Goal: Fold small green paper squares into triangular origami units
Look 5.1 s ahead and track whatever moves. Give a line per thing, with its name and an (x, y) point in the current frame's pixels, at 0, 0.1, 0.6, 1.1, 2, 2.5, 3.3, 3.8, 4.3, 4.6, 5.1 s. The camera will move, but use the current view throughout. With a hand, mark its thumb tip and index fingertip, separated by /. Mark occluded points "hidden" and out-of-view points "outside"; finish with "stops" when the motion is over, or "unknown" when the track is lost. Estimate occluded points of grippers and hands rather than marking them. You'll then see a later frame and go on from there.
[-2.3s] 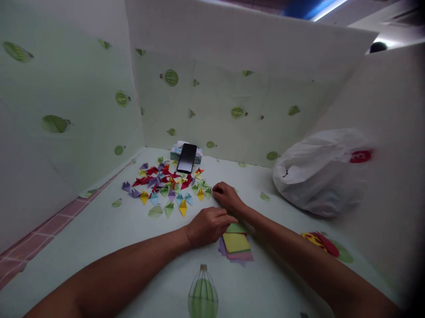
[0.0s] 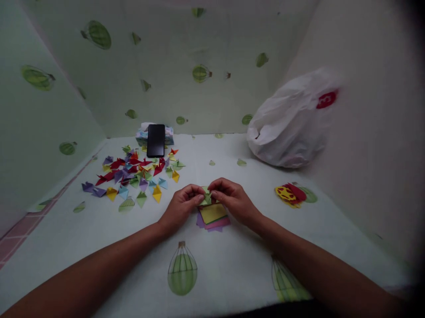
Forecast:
small green folded origami piece: (206, 196) (207, 197) (208, 203) (209, 205) (209, 213) stops
left hand: (206, 196)/(205, 195) (206, 196)/(206, 196) (208, 198)/(206, 200) (209, 201)/(206, 203) (208, 206)/(210, 209) (208, 206)/(206, 208) (207, 208)/(206, 210) (207, 208)/(207, 210) (207, 207)/(207, 208) (207, 207)/(205, 208) (206, 206)/(203, 206)
right hand: (210, 193)/(210, 192) (210, 194)/(210, 192) (210, 199)/(211, 201) (210, 199)/(211, 203) (212, 204)/(211, 208) (211, 205)/(211, 210) (212, 208)/(213, 212) (211, 207)/(213, 211) (210, 205)/(213, 211) (209, 206)/(214, 212) (210, 200)/(214, 208)

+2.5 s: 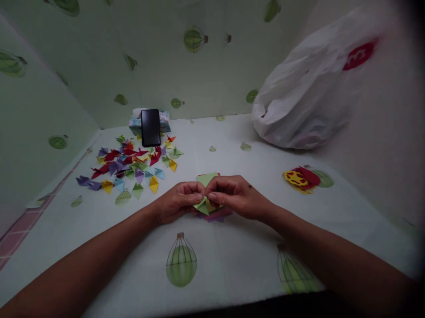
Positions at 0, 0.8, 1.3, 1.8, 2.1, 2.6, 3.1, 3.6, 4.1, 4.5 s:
small green folded origami piece: (204, 205) (203, 206) (203, 205) (203, 204) (204, 204) (203, 203) (204, 201) (201, 186) (202, 186) (204, 167)
left hand: (204, 197)/(203, 199) (204, 199)/(204, 200) (204, 200)/(205, 200) (204, 198)/(204, 199) (203, 198)/(203, 198) (203, 196)/(200, 196) (203, 195)/(202, 195) (200, 184)/(197, 182) stops
right hand: (208, 196)/(209, 202) (209, 200)/(210, 204) (207, 198)/(210, 203) (206, 197)/(210, 202) (205, 197)/(211, 203) (205, 191)/(211, 199) (205, 191)/(211, 200) (206, 187)/(210, 188) (206, 187)/(209, 190) (209, 168)/(210, 172)

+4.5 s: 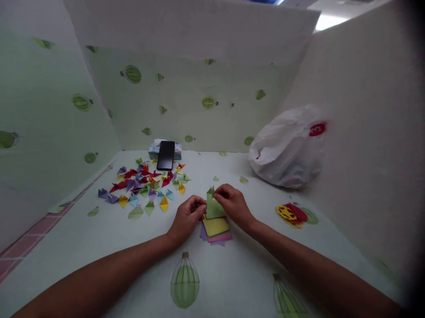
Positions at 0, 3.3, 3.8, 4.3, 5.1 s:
small green folded origami piece: (211, 193) hidden (188, 183) stops
left hand: (208, 206)/(206, 206) (197, 202)/(194, 193) stops

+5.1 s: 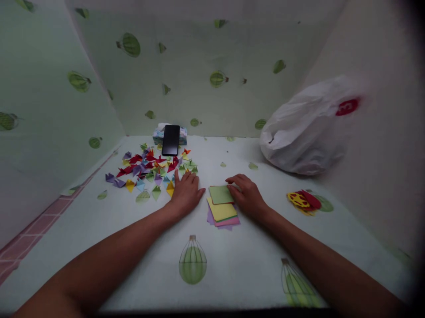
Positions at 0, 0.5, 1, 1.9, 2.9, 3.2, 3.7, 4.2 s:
green paper square: (220, 194) (220, 194) (221, 195) (222, 207) stops
stack of multicolored paper squares: (223, 212) (223, 212) (224, 212) (223, 217) (227, 218) stops
left hand: (204, 188)/(200, 180) (202, 187)/(202, 180) (219, 211)/(217, 185) (220, 226)/(225, 183) (220, 223)/(222, 206) (221, 225)/(222, 206) (223, 226)/(221, 206) (222, 222)/(222, 207)
right hand: (231, 186)/(226, 185) (233, 185)/(229, 184) (227, 205)/(221, 184) (225, 222)/(215, 195) (237, 217)/(229, 209) (237, 214)/(228, 209) (235, 213)/(229, 210) (230, 213)/(230, 212)

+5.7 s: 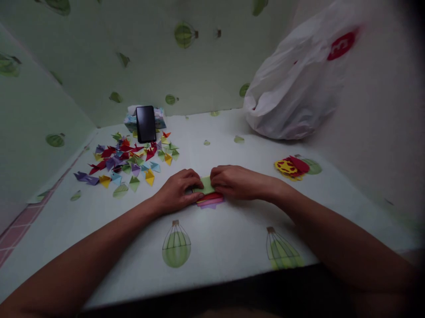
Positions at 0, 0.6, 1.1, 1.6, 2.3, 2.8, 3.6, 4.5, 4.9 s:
green paper square: (207, 185) (202, 178) (201, 174) (200, 176) (201, 174) (200, 172) (197, 173) stops
left hand: (203, 194)/(204, 190) (195, 176)/(194, 178) (198, 176)/(195, 176) (193, 173)/(193, 170) (188, 175)/(193, 173) (191, 174)/(192, 176) (196, 176)/(193, 177) (195, 175)/(189, 183) (196, 177)/(190, 185)
right hand: (218, 187)/(220, 196) (215, 175)/(214, 179) (204, 179)/(207, 177) (210, 173)/(203, 169) (214, 172)/(212, 171) (209, 169)/(207, 171) (204, 173)/(209, 179) (204, 174)/(211, 180) (203, 176)/(207, 181)

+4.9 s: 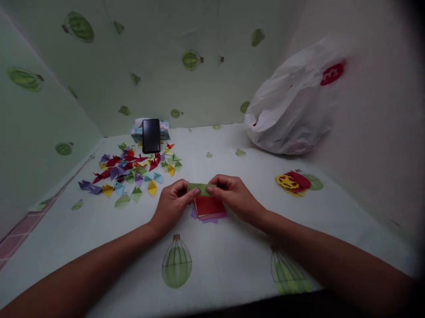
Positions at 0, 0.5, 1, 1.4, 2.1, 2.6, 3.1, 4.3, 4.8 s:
green paper square: (201, 189) (202, 195) (202, 198) (204, 191) (206, 191) (200, 190) stops
right hand: (207, 189)/(210, 194) (206, 193)/(209, 200) (207, 194)/(210, 199) (207, 191)/(214, 196) (205, 190)/(212, 197) (203, 193)/(211, 200) (206, 187)/(211, 196) (212, 175)/(215, 183) (212, 176)/(211, 183)

